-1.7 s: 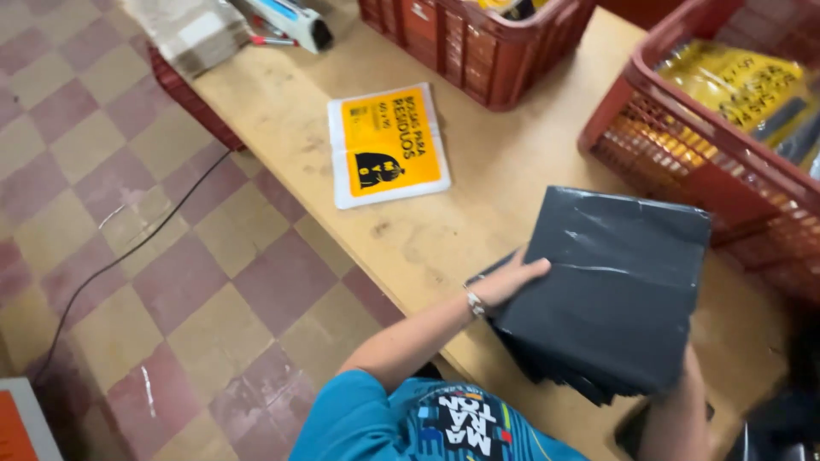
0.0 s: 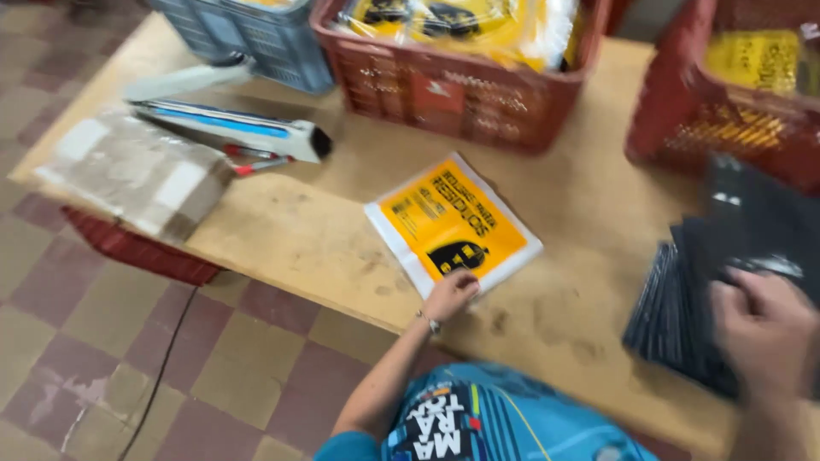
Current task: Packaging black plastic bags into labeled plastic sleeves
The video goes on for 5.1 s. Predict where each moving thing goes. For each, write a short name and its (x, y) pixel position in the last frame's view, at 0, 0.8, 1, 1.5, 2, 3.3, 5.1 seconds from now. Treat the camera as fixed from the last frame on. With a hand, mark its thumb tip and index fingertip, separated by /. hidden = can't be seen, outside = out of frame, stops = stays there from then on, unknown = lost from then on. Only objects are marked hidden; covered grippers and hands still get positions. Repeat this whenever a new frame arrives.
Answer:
yellow labeled plastic sleeve: (451, 228) (451, 228) (451, 228) (446, 226) (446, 232) (442, 222) (291, 161)
folded black plastic bags: (762, 230) (534, 306) (535, 316) (563, 332) (535, 341) (489, 321) (291, 181)
left hand: (480, 288)/(479, 281) (501, 277)/(490, 259) (524, 271)/(513, 255) (481, 294)/(475, 282) (477, 278)/(471, 280) (466, 288)/(458, 268) (270, 139)/(260, 140)
right hand: (683, 291)/(689, 274) (558, 308)/(584, 301) (559, 302)/(584, 298) (597, 322)/(593, 318) (574, 328)/(569, 314) (520, 251)/(527, 254) unknown

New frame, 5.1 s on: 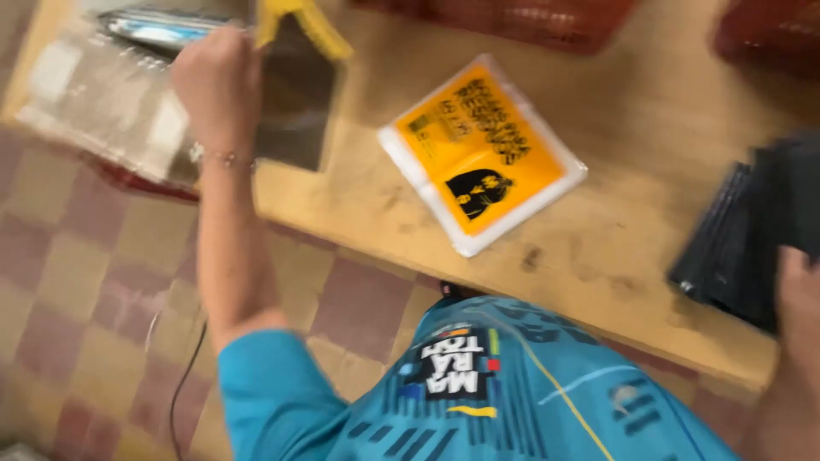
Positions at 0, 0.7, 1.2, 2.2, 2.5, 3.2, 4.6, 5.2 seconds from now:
yellow labeled plastic sleeve: (288, 83) (352, 143) (352, 143) (352, 143) (352, 143) (352, 143) (352, 143) hidden
folded black plastic bags: (292, 109) (329, 151) (329, 151) (329, 151) (329, 151) (329, 151) hidden hidden
yellow labeled plastic sleeve: (482, 154) (493, 151) (495, 146) (494, 145) (492, 147) (478, 141) (315, 134) (322, 147)
folded black plastic bags: hidden (630, 252) (575, 265) (585, 258) (577, 256) (524, 250) (307, 141) (315, 154)
left hand: (256, 62)/(243, 67) (493, 219)/(494, 206) (507, 205)/(500, 201) (517, 196)/(505, 187) (503, 197)/(510, 181) (472, 216)/(472, 207) (328, 149)/(330, 160) (491, 218)/(492, 207)

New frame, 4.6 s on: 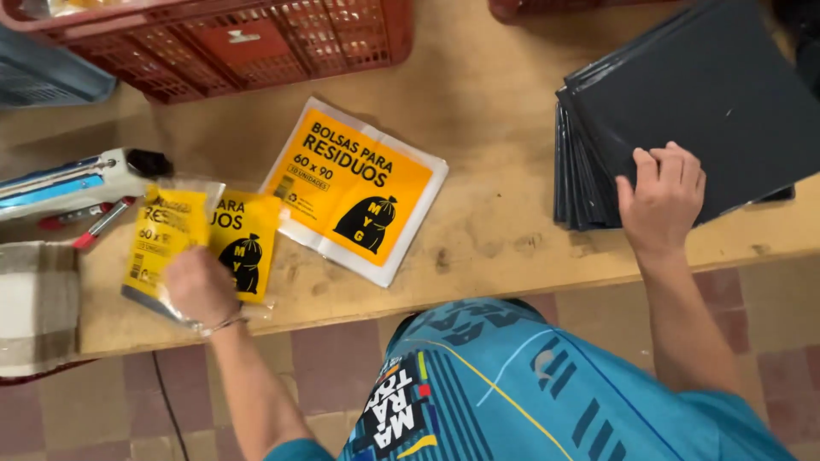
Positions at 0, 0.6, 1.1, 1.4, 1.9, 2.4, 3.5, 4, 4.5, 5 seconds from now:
yellow labeled plastic sleeve: (173, 246) (197, 250) stops
folded black plastic bags: (169, 256) (192, 260) stops
yellow labeled plastic sleeve: (355, 188) (353, 183) (355, 178) (355, 177) (355, 176) (350, 172) (343, 177) (396, 222) (403, 200) (172, 205)
folded black plastic bags: hidden (541, 175) (487, 230) (492, 231) (494, 217) (447, 249) (430, 256) (418, 249) (400, 212) (167, 215)
left hand: (192, 255)/(200, 264) (391, 236)/(387, 227) (398, 213)/(396, 220) (393, 211)/(390, 212) (400, 210)/(398, 212) (401, 207)/(395, 203) (384, 237)/(380, 227) (399, 314)/(391, 301) (397, 262)/(387, 241) (117, 234)/(130, 242)
right hand: (624, 177)/(637, 156) (519, 226)/(521, 236) (510, 221)/(532, 187) (508, 219)/(528, 211) (525, 202)/(525, 196) (463, 238)/(455, 223) (434, 186)/(442, 180) (471, 236)/(483, 235) (438, 220)/(435, 228) (616, 182)/(630, 151)

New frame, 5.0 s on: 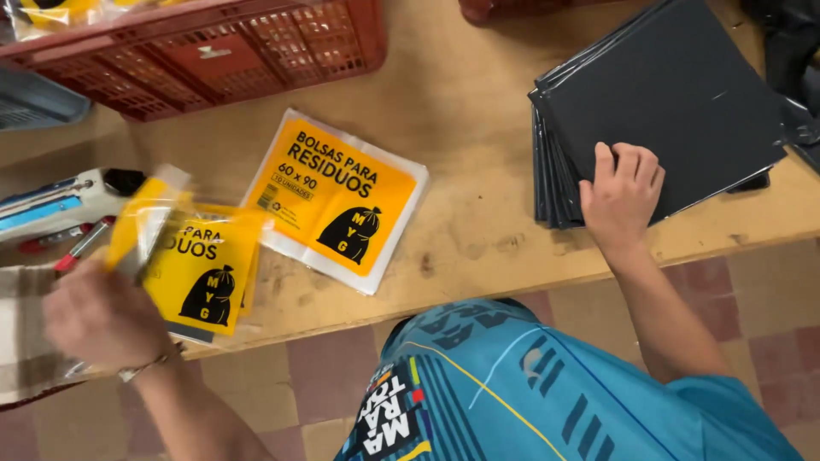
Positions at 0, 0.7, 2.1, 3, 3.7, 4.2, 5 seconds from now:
yellow labeled plastic sleeve: (147, 230) (150, 253) stops
folded black plastic bags: (143, 241) (179, 262) (179, 262) (179, 262) (179, 262) (179, 262) hidden
yellow labeled plastic sleeve: (333, 199) (328, 188) (332, 181) (334, 183) (385, 199) (313, 168) (217, 249)
folded black plastic bags: hidden (478, 222) (465, 222) (419, 250) (393, 222) (320, 168) (213, 260)
left hand: (90, 264)/(105, 271) (399, 234)/(379, 227) (384, 208)/(379, 210) (359, 272)/(347, 263) (408, 275)/(348, 242) (282, 222)/(270, 218) (408, 244)/(382, 207)
right hand: (590, 181)/(600, 150) (465, 268)/(464, 264) (496, 214)/(492, 207) (419, 181)/(423, 180) (404, 196)/(419, 187) (398, 194)/(397, 160) (602, 164)/(604, 159)

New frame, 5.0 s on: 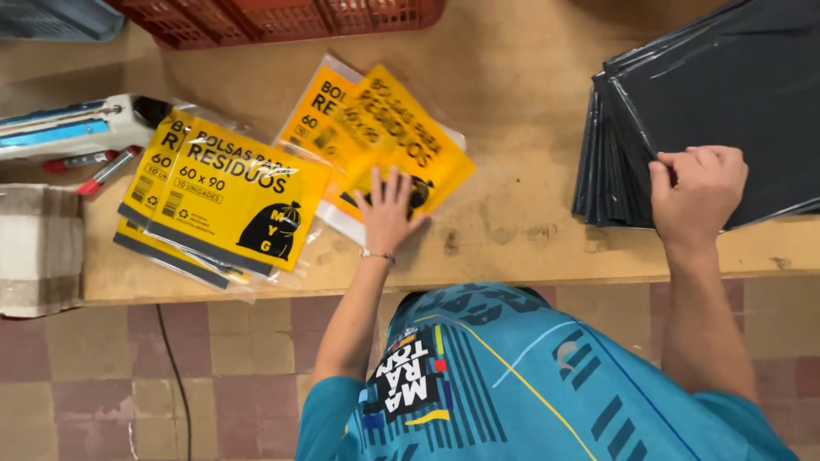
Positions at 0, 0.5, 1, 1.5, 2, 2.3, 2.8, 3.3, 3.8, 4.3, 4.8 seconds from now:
yellow labeled plastic sleeve: (397, 145) (386, 143) (378, 145) (379, 143) (380, 142) (380, 140) (383, 133) (389, 138) (455, 193) (269, 182) (206, 182)
folded black plastic bags: hidden (529, 201) (509, 216) (518, 217) (522, 211) (504, 198) (448, 234) (446, 232) (445, 203) (281, 193) (201, 192)
left hand: (433, 217)/(412, 174) (431, 195)/(416, 188) (430, 192)/(415, 181) (418, 177)/(416, 184) (422, 179)/(418, 174) (422, 175)/(420, 169) (420, 173)/(419, 169) (382, 227)/(368, 223) (444, 284)/(427, 267) (215, 228)/(206, 215) (312, 222)/(308, 216)
right hand: (660, 164)/(664, 159) (502, 236)/(506, 240) (523, 206)/(552, 185) (553, 209)/(547, 185) (560, 206)/(554, 185) (544, 193)/(540, 178) (462, 208)/(455, 192) (464, 165)/(472, 165) (502, 237)/(506, 248) (588, 190)/(610, 153) (650, 170)/(659, 166)

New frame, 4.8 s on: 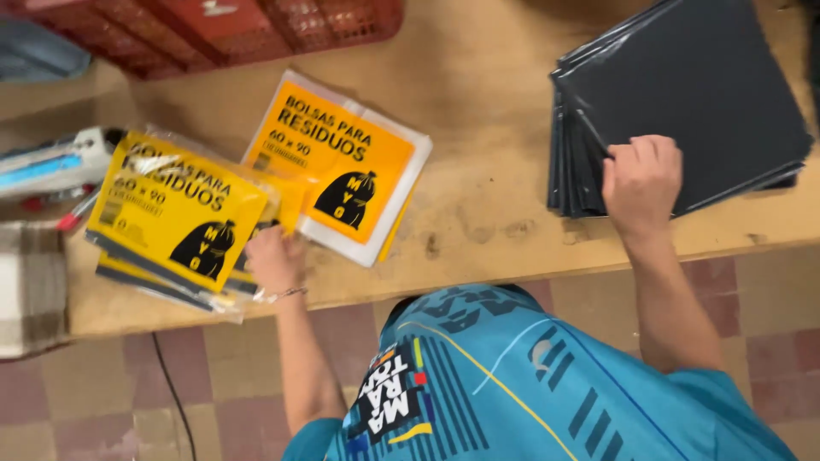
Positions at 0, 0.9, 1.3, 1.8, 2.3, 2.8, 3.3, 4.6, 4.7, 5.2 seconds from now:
yellow labeled plastic sleeve: (336, 166) (320, 158) (320, 160) (322, 156) (320, 159) (350, 174) (383, 189) (171, 203) stops
folded black plastic bags: hidden (477, 214) (484, 213) (461, 200) (429, 226) (428, 224) (402, 201) (167, 213) stops
folded black plastic bags: hidden hidden hidden hidden hidden hidden hidden (587, 155) (538, 172) (512, 210)
left hand: (287, 241)/(283, 235) (374, 194)/(377, 197) (376, 196)/(375, 198) (379, 187)/(375, 188) (385, 194)/(381, 190) (374, 265)/(370, 262) (430, 275)/(385, 235) (324, 218)/(311, 214) (381, 214)/(375, 208) (476, 207)/(479, 173)
right hand: (604, 162)/(612, 158) (498, 211)/(524, 177) (504, 192)/(500, 180) (492, 185)/(490, 171) (423, 174)/(429, 163) (436, 169)/(443, 167) (435, 208)/(443, 218) (551, 190)/(550, 190) (503, 220)/(500, 217) (469, 252)/(474, 217)

